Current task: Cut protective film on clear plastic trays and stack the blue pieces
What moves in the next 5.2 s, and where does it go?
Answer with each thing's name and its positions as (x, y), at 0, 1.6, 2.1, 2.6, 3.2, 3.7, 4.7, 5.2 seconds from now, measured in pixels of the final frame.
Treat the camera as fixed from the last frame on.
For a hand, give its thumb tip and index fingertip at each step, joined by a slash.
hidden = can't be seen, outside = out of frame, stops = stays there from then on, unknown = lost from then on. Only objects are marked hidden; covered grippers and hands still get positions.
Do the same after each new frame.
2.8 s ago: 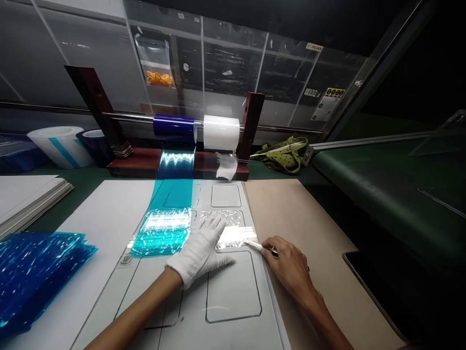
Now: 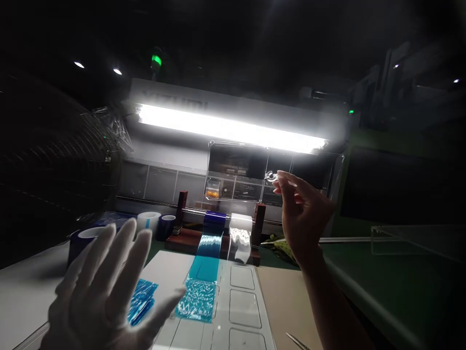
clear plastic tray: hidden (84, 151) (156, 239) outside outside outside (202, 329) outside
clear plastic tray: (237, 173) (215, 146) (240, 235) outside outside outside (264, 343) (269, 296)
clear curly plastic sprue: (272, 178) (151, 152) (197, 239) (217, 347) outside (230, 345) hidden hidden
right hand: (281, 181)/(276, 174) (284, 162)/(245, 150) (287, 249)/(264, 223) outside/(254, 298) outside/(258, 317) outside/(262, 295) outside/(284, 293) (281, 317)/(281, 280)

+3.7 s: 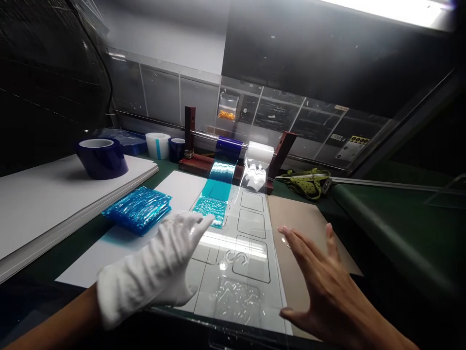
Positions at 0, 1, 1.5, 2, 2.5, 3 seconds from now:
craft knife: (332, 283) (332, 283) (332, 283) (324, 251) outside outside
clear plastic tray: (205, 259) (209, 239) (225, 263) (241, 286) outside outside
clear plastic tray: (266, 272) (271, 259) (275, 218) (282, 223) stops
left hand: (192, 275)/(212, 217) (211, 253)/(205, 204) unknown
right hand: (285, 295)/(284, 228) (293, 287)/(305, 226) (284, 234)/(292, 208) (317, 272)/(307, 269) outside outside

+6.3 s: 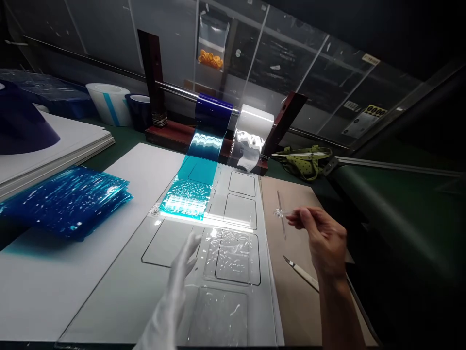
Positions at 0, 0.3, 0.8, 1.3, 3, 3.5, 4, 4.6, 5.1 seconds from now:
craft knife: (301, 273) (301, 273) (301, 273) (301, 273) (301, 273) (305, 263) outside outside outside
clear plastic tray: (258, 209) (296, 337) outside outside hidden hidden hidden outside outside
clear curly plastic sprue: (285, 215) outside outside outside outside hidden hidden hidden hidden
left hand: (212, 276)/(187, 231) outside/(270, 268) outside/(286, 294) outside/(299, 307) unknown
right hand: (300, 209)/(292, 212) (394, 348)/(371, 339) outside outside outside (312, 266)/(304, 267) outside outside outside

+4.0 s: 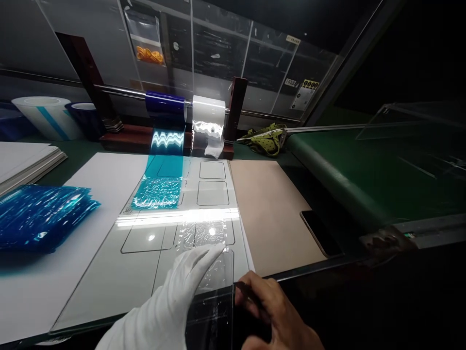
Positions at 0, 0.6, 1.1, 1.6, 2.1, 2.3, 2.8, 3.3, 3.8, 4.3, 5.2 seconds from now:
craft knife: (246, 291) (261, 294) (278, 300) (297, 247) (289, 237) (289, 237) (289, 237) (289, 237) (289, 237) (273, 225) (220, 243)
clear plastic tray: hidden (234, 298) (236, 284) (237, 270) (222, 259) (219, 251) (204, 217) (207, 195) stops
right hand: (231, 333)/(233, 309) outside/(255, 315) outside/(269, 319) (289, 252)/(288, 247) (237, 279)/(268, 231) (224, 271)/(244, 230) (225, 221)/(229, 181) (219, 205)/(213, 168) (242, 203)/(242, 183) (267, 226)/(270, 228) (203, 243)/(205, 252)

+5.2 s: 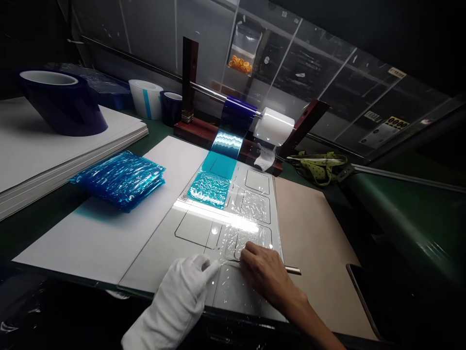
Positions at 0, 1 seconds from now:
craft knife: (268, 266) (269, 217)
left hand: (199, 276)/(219, 266) (222, 218)/(228, 218)
right hand: (247, 257)/(248, 268) (250, 212)/(250, 217)

